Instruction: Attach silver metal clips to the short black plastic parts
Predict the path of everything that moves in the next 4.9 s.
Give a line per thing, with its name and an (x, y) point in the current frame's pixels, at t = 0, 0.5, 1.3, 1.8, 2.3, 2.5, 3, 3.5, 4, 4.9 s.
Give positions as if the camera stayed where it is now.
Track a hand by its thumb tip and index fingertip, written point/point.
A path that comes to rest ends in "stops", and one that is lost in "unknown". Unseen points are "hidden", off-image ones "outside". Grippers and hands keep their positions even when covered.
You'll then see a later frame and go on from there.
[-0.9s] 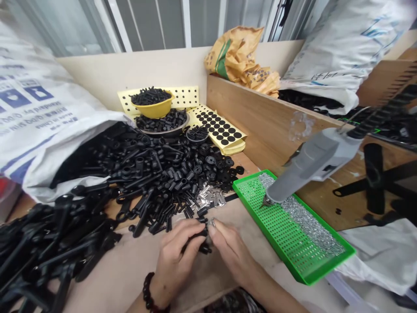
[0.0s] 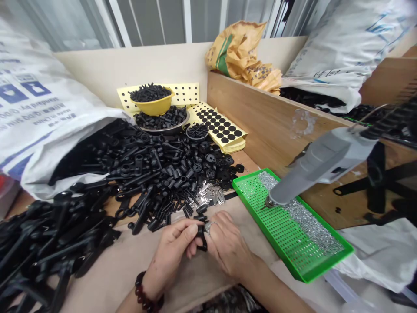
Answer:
left hand: (200, 227)/(204, 226) (199, 229)/(201, 227) (178, 224)/(185, 222) (155, 223)/(160, 220) (155, 231)/(160, 233) (156, 229)/(160, 233) (164, 224)/(171, 224) (168, 216)/(171, 216) (175, 206)/(174, 207) (183, 202)/(183, 203)
right hand: (210, 236)/(209, 246) (205, 233)/(202, 242) (201, 215)/(205, 225) (187, 214)/(190, 217) (184, 213)/(185, 213) (185, 212)/(185, 212) (184, 210)/(183, 211) (185, 211)/(182, 212) (188, 203)/(190, 206) (196, 195)/(198, 196)

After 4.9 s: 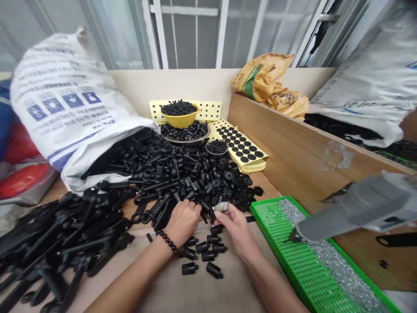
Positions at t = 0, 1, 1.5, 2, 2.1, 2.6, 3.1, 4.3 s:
left hand: (199, 215)/(198, 216) (153, 248)/(154, 256) (182, 219)/(186, 208) (201, 243)/(206, 247) (189, 238)/(196, 239) (185, 220)/(188, 224) (174, 234)/(172, 234) (210, 243)/(213, 234)
right hand: (216, 211)/(217, 212) (219, 237)/(223, 250) (220, 228)/(218, 237) (221, 247)/(216, 247) (225, 242)/(222, 248) (226, 237)/(226, 247) (226, 236)/(226, 247) (222, 241)/(219, 246)

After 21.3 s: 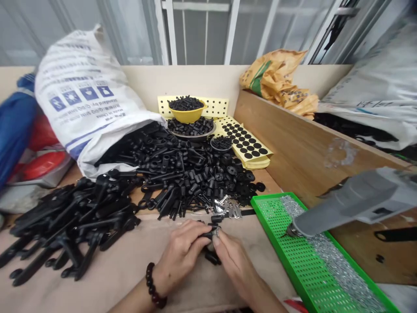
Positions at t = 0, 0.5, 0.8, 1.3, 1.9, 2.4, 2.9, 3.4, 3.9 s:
small silver metal clip: hidden hidden hidden hidden hidden (209, 212) (210, 207) (221, 202) hidden
left hand: (207, 237)/(215, 233) (205, 232)/(210, 232) (207, 235)/(213, 233) (205, 238)/(211, 236) (205, 213)/(210, 213) (205, 212)/(211, 216) (206, 207)/(211, 205) (216, 203)/(224, 204) (222, 186)/(227, 188)
right hand: (216, 238)/(209, 248) (215, 234)/(211, 247) (213, 235)/(209, 247) (212, 236)/(209, 250) (218, 216)/(218, 228) (225, 207)/(225, 211) (220, 200)/(220, 205) (226, 204)/(222, 208) (242, 202)/(239, 211)

